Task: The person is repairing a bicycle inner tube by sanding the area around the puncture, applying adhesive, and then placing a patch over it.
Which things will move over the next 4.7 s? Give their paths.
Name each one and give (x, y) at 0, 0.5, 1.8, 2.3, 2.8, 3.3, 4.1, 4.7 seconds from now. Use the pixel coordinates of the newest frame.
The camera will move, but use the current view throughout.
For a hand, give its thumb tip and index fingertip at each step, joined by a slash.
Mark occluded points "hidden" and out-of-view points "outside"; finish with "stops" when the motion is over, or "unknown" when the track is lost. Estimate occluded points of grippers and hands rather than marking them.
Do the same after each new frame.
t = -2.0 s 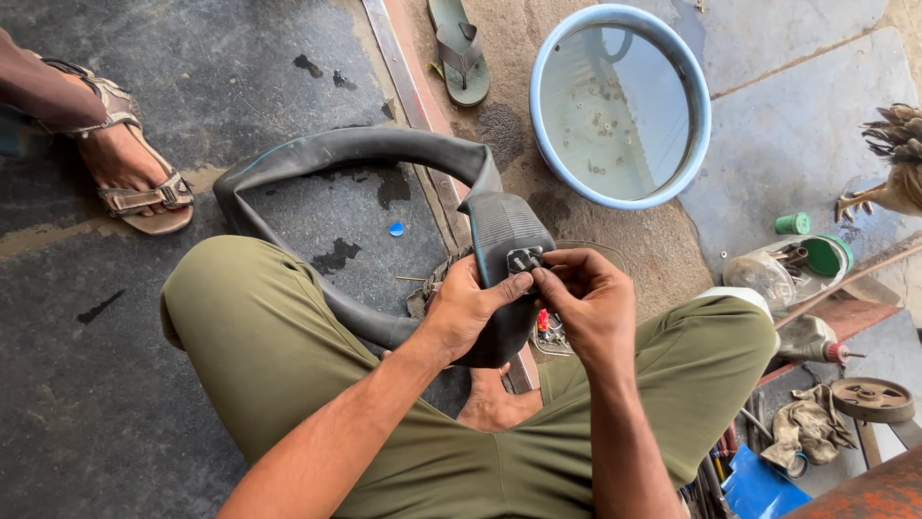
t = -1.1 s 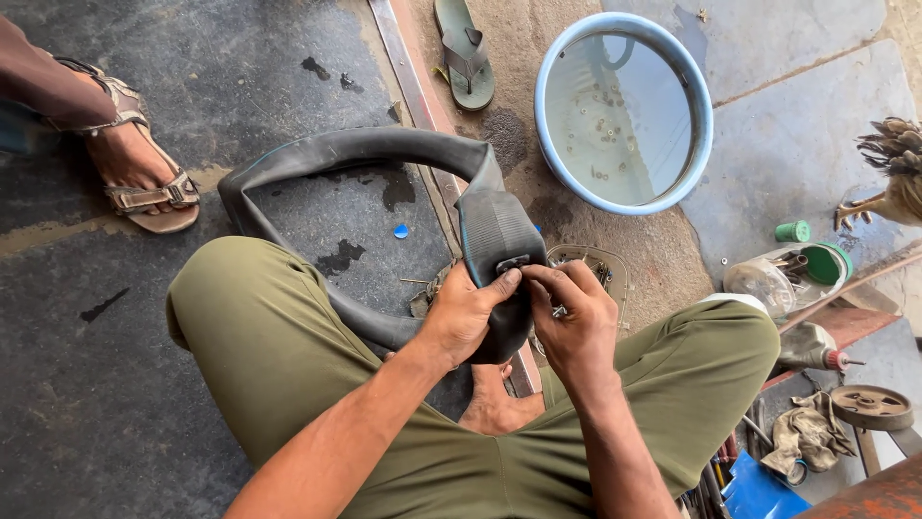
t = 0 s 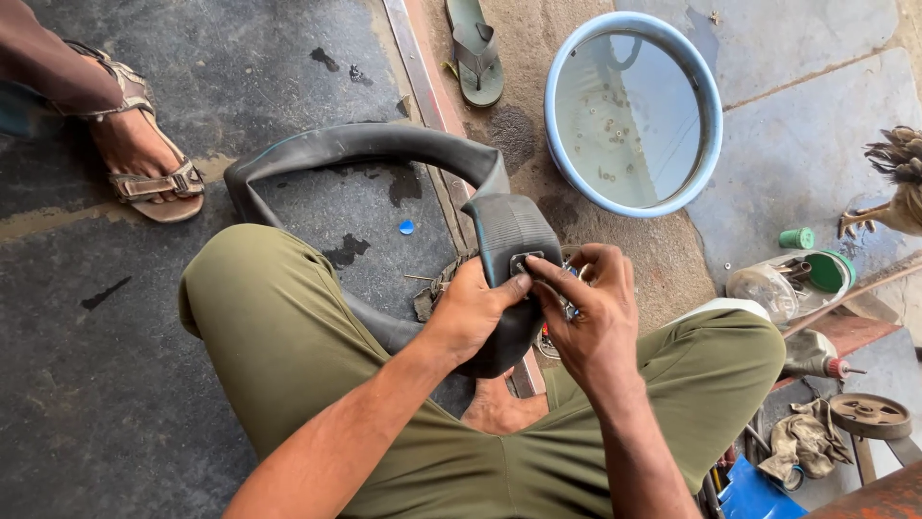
black rubber inner tube: (506, 222) (510, 228) (491, 207) (494, 210) (512, 216) (511, 216) (497, 216) (498, 225)
small black sandpaper piece: (524, 265) (531, 282) (508, 264) (504, 266) (521, 277) (567, 288) (522, 269) (510, 268)
left hand: (528, 280)/(537, 273) (465, 245)/(546, 262) (517, 264)/(519, 257) (518, 275)/(518, 253) (530, 295)/(528, 262) (534, 308)/(533, 253) (528, 274)/(525, 270) (521, 271)/(520, 268)
right hand: (535, 288)/(534, 258) (545, 298)/(532, 265) (567, 299)/(549, 281) (542, 297)/(564, 278) (544, 297)/(563, 260) (596, 288)/(599, 289) (544, 278)/(548, 278) (524, 293)/(531, 267)

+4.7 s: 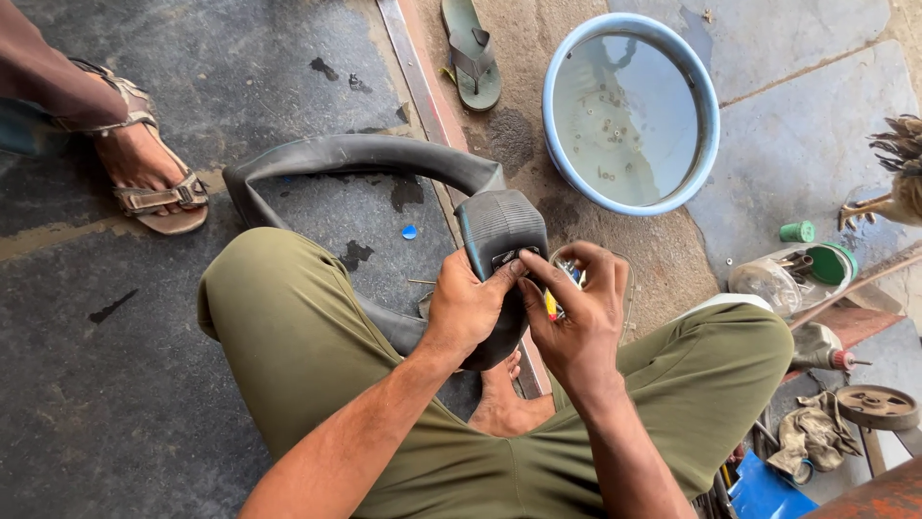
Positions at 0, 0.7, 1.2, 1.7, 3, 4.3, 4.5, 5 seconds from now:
small black sandpaper piece: (511, 261) (532, 262) (495, 254) (514, 256) (518, 175) (512, 258) stops
left hand: (522, 263)/(521, 261) (531, 286)/(530, 259) (505, 248)/(505, 240) (514, 275)/(516, 245) (516, 319)/(529, 280) (509, 264)/(518, 262) (512, 264)/(516, 262) (513, 274)/(519, 266)
right hand: (526, 285)/(532, 257) (547, 274)/(548, 266) (542, 273)/(550, 266) (528, 270)/(529, 224) (527, 180)/(535, 184) (523, 280)/(542, 264) (532, 283)/(572, 256) (526, 276)/(532, 260)

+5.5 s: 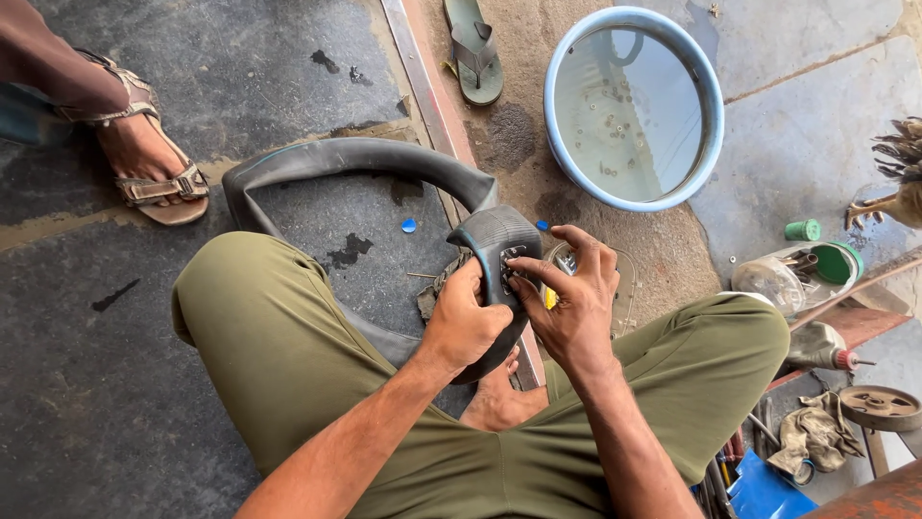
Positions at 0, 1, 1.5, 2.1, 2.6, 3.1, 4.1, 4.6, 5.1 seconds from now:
black rubber inner tube: (496, 231) (494, 227) (455, 224) (458, 202) (450, 225) (482, 217) (480, 198) (483, 197) (487, 214)
small black sandpaper piece: (513, 268) (515, 269) (503, 297) hidden hidden hidden hidden hidden hidden
yellow and red glue tube: (550, 296) (550, 296) (550, 318) (549, 327) (585, 240) (611, 201) (546, 264) (554, 265) (636, 232)
small grey glue cap: hidden hidden hidden hidden hidden (576, 224) (502, 253) (478, 244) hidden
left hand: (503, 311)/(520, 271) (499, 289)/(511, 253) (400, 231)/(444, 217) (407, 222)/(459, 217) (399, 220)/(452, 218) (425, 205)/(469, 198) (499, 268)/(495, 246) (486, 245)/(490, 241) (457, 249)/(469, 258)
right hand: (514, 284)/(512, 265) (532, 266)/(541, 241) (512, 307)/(515, 300) (538, 318)/(546, 324) (587, 224)/(579, 232) (608, 208)/(599, 202) (539, 258)/(526, 250) (552, 258)/(537, 249) (605, 249)/(681, 203)

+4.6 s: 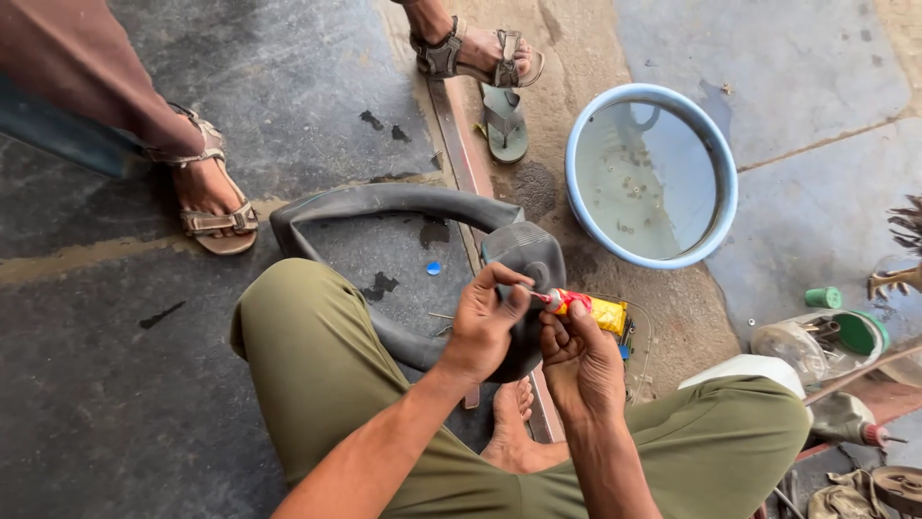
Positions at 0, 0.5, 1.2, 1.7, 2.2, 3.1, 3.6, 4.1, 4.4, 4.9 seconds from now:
yellow and red glue tube: (592, 310) (680, 286) (672, 275) (667, 276) (666, 275) (690, 291) (644, 285) (627, 276) (606, 265) (657, 260)
left hand: (523, 291)/(526, 288) (502, 293)/(510, 302) (512, 294)/(522, 301) (511, 293)/(518, 305) (512, 293)/(517, 305) (510, 296)/(514, 306) (517, 296)/(522, 305) (520, 299)/(524, 305) (525, 301)/(527, 308) (517, 296)/(519, 305)
right hand: (581, 306)/(567, 298) (635, 299)/(704, 261) (628, 291)/(693, 251) (623, 293)/(688, 251) (622, 290)/(686, 250) (640, 298)/(708, 275) (606, 297)/(666, 265) (591, 292)/(640, 255) (577, 281)/(615, 243) (622, 271)/(676, 241)

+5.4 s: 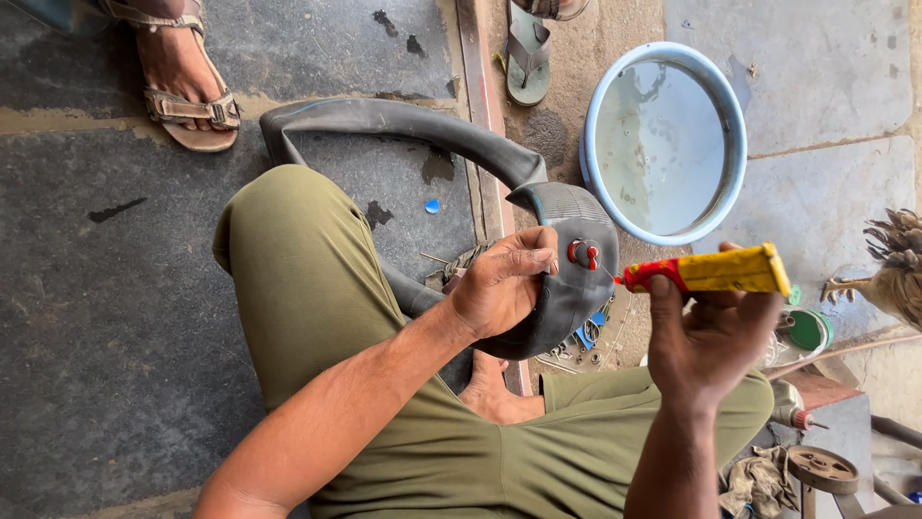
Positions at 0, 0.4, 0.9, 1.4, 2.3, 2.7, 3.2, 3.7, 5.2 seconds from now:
black rubber inner tube: (568, 212) (569, 210) (572, 206) (569, 209) (549, 195) (546, 189) (529, 205) (546, 208) (550, 215)
yellow and red glue tube: (706, 272) (681, 246) (683, 229) (671, 229) (610, 280) (616, 272) (655, 248) (575, 351) (575, 351)
small grey glue cap: hidden hidden hidden hidden (565, 254) (573, 248) (607, 263) hidden hidden
left hand: (542, 252)/(540, 264) (543, 255)/(541, 264) (553, 267)/(546, 276) (558, 271)/(560, 277) (555, 251)/(572, 209) (560, 252)/(557, 234) (495, 210)/(497, 170) (480, 206)/(569, 237) (466, 205)/(571, 233)
right hand: (664, 276)/(743, 254) (640, 256)/(700, 226) (639, 240)/(706, 208) (634, 235)/(689, 209) (597, 274)/(589, 265) (603, 266)/(594, 261) (634, 255)/(651, 242) (618, 311)/(596, 273) (571, 301)/(551, 275)

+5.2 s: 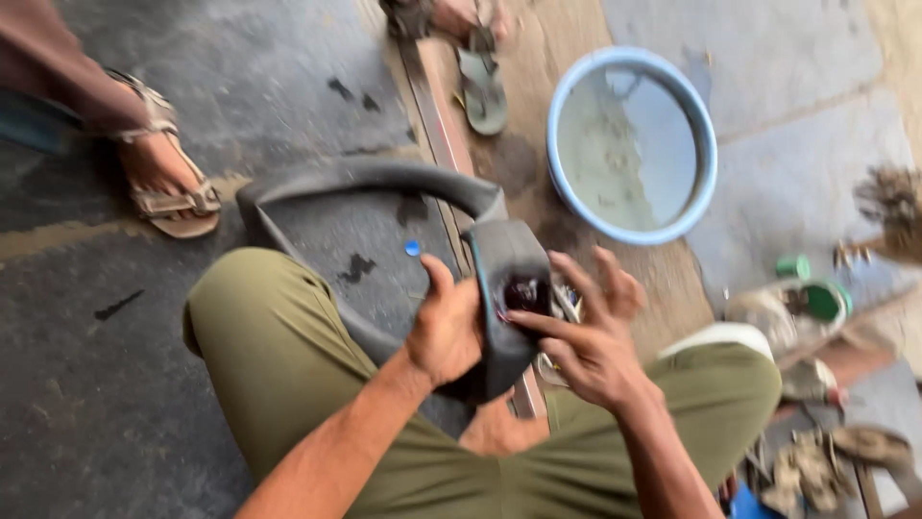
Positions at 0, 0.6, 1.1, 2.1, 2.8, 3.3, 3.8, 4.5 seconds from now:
right hand: (543, 325)/(522, 302) (530, 323)/(510, 300) (527, 316)/(504, 295) (524, 318)/(503, 294) (533, 303)/(512, 281) (530, 306)/(507, 282) (522, 300)/(503, 274) (528, 295)/(509, 272)

